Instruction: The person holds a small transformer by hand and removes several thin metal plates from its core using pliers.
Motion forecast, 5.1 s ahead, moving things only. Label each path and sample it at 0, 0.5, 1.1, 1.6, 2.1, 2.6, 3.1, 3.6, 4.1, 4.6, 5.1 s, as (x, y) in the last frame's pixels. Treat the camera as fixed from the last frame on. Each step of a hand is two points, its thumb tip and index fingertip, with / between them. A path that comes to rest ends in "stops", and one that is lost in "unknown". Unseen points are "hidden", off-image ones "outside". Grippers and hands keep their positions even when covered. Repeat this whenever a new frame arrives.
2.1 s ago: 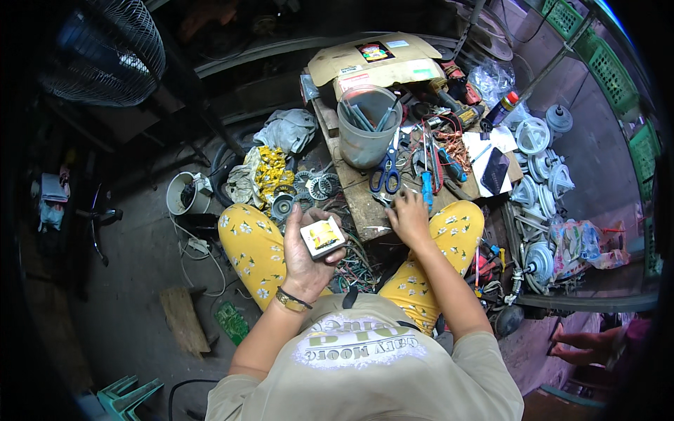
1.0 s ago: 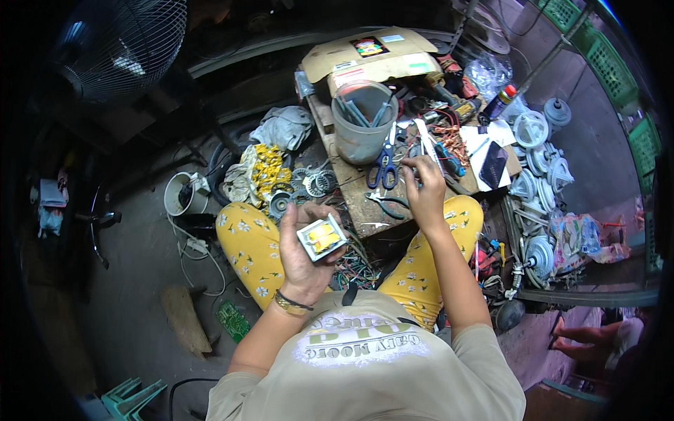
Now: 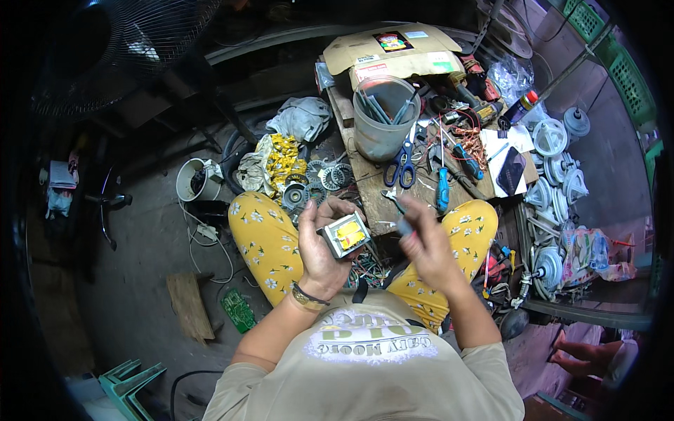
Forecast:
small transformer with yellow tape: (345, 235) (344, 237) (349, 237) (345, 231) (338, 213) (340, 219) (341, 224) (337, 215) (336, 211) (337, 215) (338, 220)
knife with red handle: (404, 226) (369, 262) (373, 260) (366, 256) (360, 226) (368, 242) (366, 248) (362, 234) (364, 225) (365, 242) (361, 245)
left hand: (305, 200)/(342, 212) (312, 207)/(340, 216) (319, 217)/(346, 220) (310, 220)/(334, 214) (307, 202)/(330, 196) (310, 203)/(332, 199) (313, 223)/(323, 208) (310, 208)/(321, 199) (313, 196)/(328, 193) (312, 198)/(331, 197) (312, 209)/(326, 203)
right hand: (398, 235)/(405, 193) (368, 271)/(363, 229) (363, 271)/(364, 233) (365, 262)/(354, 234) (358, 229)/(353, 207) (367, 249)/(363, 213) (359, 253)/(355, 223) (354, 238)/(351, 218) (361, 222)/(351, 214) (364, 246)/(365, 207) (356, 249)/(359, 212)

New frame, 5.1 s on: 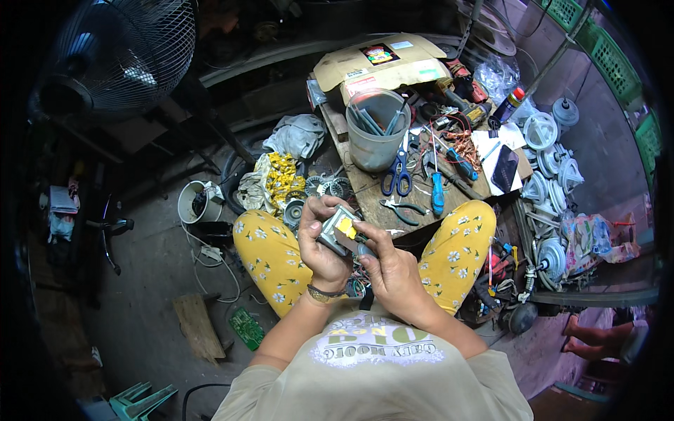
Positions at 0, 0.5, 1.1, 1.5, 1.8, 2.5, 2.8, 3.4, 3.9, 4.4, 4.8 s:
small transformer with yellow tape: (340, 230) (339, 221) (345, 225) (342, 220) (339, 220) (337, 225) (343, 226) (339, 222) (340, 225) (351, 221) (365, 224)
pliers with dark green handles: (403, 210) (403, 210) (403, 210) (403, 210) (403, 210) (403, 210) (399, 208) (388, 230) (377, 233) (399, 247) (419, 255)
knife with red handle: (363, 250) (360, 233) (370, 240) (365, 234) (368, 223) (420, 177) (425, 187) stops
left hand: (314, 222)/(327, 215) (315, 216)/(324, 209) (323, 214)/(335, 211) (318, 213)/(326, 209) (319, 207)/(330, 207) (312, 207)/(329, 209) (316, 202)/(334, 207) (320, 203)/(329, 206) (326, 211)/(330, 208) (334, 203)/(348, 201) (346, 205)/(361, 204)
right hand: (359, 257)/(359, 221) (356, 237)/(353, 215) (368, 248)/(365, 217) (358, 235)/(355, 212) (366, 225)/(357, 217) (411, 192)/(419, 176) (400, 214)/(403, 200) (394, 242)/(389, 227) (379, 244)/(376, 232) (389, 270)/(391, 255) (410, 277)/(407, 264)

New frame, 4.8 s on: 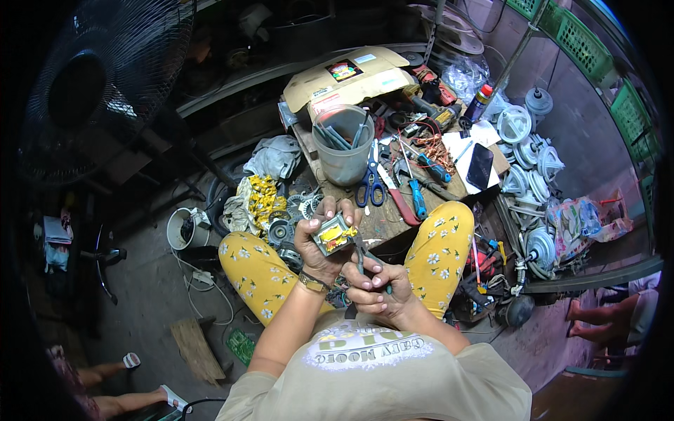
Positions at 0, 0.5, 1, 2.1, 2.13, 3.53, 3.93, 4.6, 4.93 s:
pliers with dark green handles: (364, 257) (374, 248) (365, 246) (393, 238) (392, 245) (364, 253) (358, 252) (359, 244) (356, 241)
left hand: (313, 219)/(328, 217) (313, 220)/(322, 216) (327, 231)/(327, 223) (316, 220)/(326, 220) (317, 220)/(327, 220) (318, 233)/(321, 227) (319, 233)/(323, 228) (310, 229)/(319, 226) (317, 231)/(323, 226)
right hand: (381, 281)/(378, 270) (385, 266)/(376, 246) (380, 266)/(372, 248) (398, 253)/(393, 240) (399, 258)/(392, 246) (382, 269)/(374, 255) (379, 265)/(370, 253) (375, 264)/(366, 246) (370, 262)/(365, 252)

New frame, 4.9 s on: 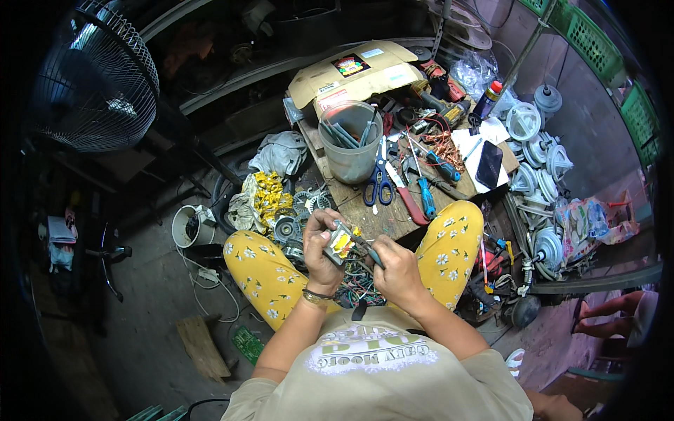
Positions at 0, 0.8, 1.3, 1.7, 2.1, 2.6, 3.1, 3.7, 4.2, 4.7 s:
small transformer with yellow tape: (339, 243) (317, 240) (326, 247) (329, 245) (334, 234) (314, 235) (325, 238) (341, 252) (354, 260) (351, 265)
pliers with dark green handles: (366, 248) (382, 270) (385, 254) (358, 245) (369, 237) (376, 216) (364, 227) (366, 239) (370, 226) (363, 222)
left hand: (325, 233)/(330, 227) (302, 227)/(313, 225) (307, 232)/(319, 230) (315, 240)/(318, 231) (314, 220)/(324, 217) (285, 218)/(323, 208) (289, 218)/(330, 222) (327, 230)/(352, 230) (321, 229)/(371, 227) (326, 240)/(363, 217)
right hand: (378, 264)/(373, 254) (409, 275)/(402, 268) (379, 265)/(376, 254) (340, 263)/(353, 243) (353, 242)/(360, 232) (395, 228)/(381, 210) (384, 241)/(376, 222) (388, 247)/(381, 236) (365, 256)/(364, 232) (349, 247)/(352, 246)

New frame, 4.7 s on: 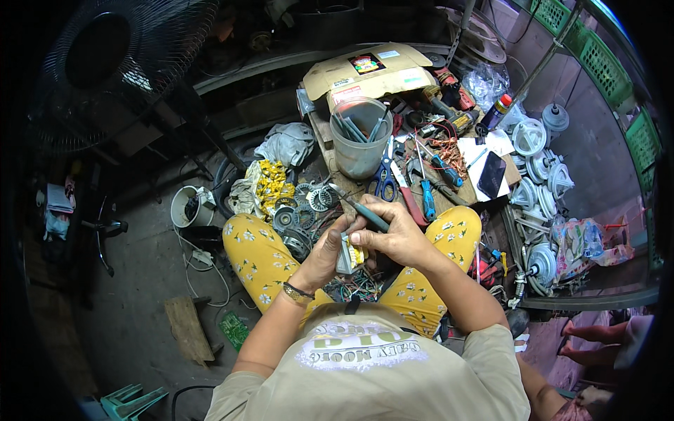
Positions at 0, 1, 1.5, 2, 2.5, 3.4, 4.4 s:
small transformer with yellow tape: (350, 254) (349, 247) (349, 249) (346, 242) stops
pliers with dark green handles: (366, 213) (381, 228) (377, 234) (375, 246) (375, 246) (371, 254) (373, 235)
left hand: (329, 225)/(365, 210) (322, 211)/(359, 224) (326, 212)/(362, 231) (324, 204)/(356, 226) (334, 211)/(354, 227) (335, 204)/(364, 225) (331, 205)/(353, 222)
right hand: (351, 235)/(353, 236) (402, 240)/(395, 225) (403, 243)/(391, 227) (386, 252)/(381, 244) (384, 263)/(381, 264) (387, 266)/(384, 263) (387, 235)/(387, 222)

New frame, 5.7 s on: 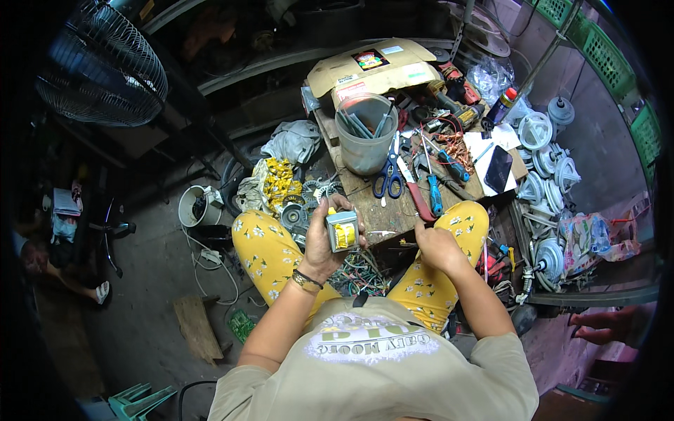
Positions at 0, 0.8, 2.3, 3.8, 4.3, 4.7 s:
small transformer with yellow tape: (342, 230) (342, 234) (335, 247) (331, 242) (330, 246) (329, 248)
pliers with dark green handles: (413, 244) (388, 247) (383, 207) stops
knife with red handle: (414, 189) (414, 189) (406, 174) (368, 259) stops
left hand: (320, 198)/(347, 210) (312, 208)/(342, 210) (311, 218)/(322, 225) (303, 216)/(314, 226) (305, 228)/(313, 235) (308, 236)/(312, 240)
right hand: (426, 246)/(424, 234) (400, 260)/(402, 257) (409, 185)/(411, 171) (364, 281)/(358, 232) (372, 274)/(367, 252) (372, 271)/(369, 259)

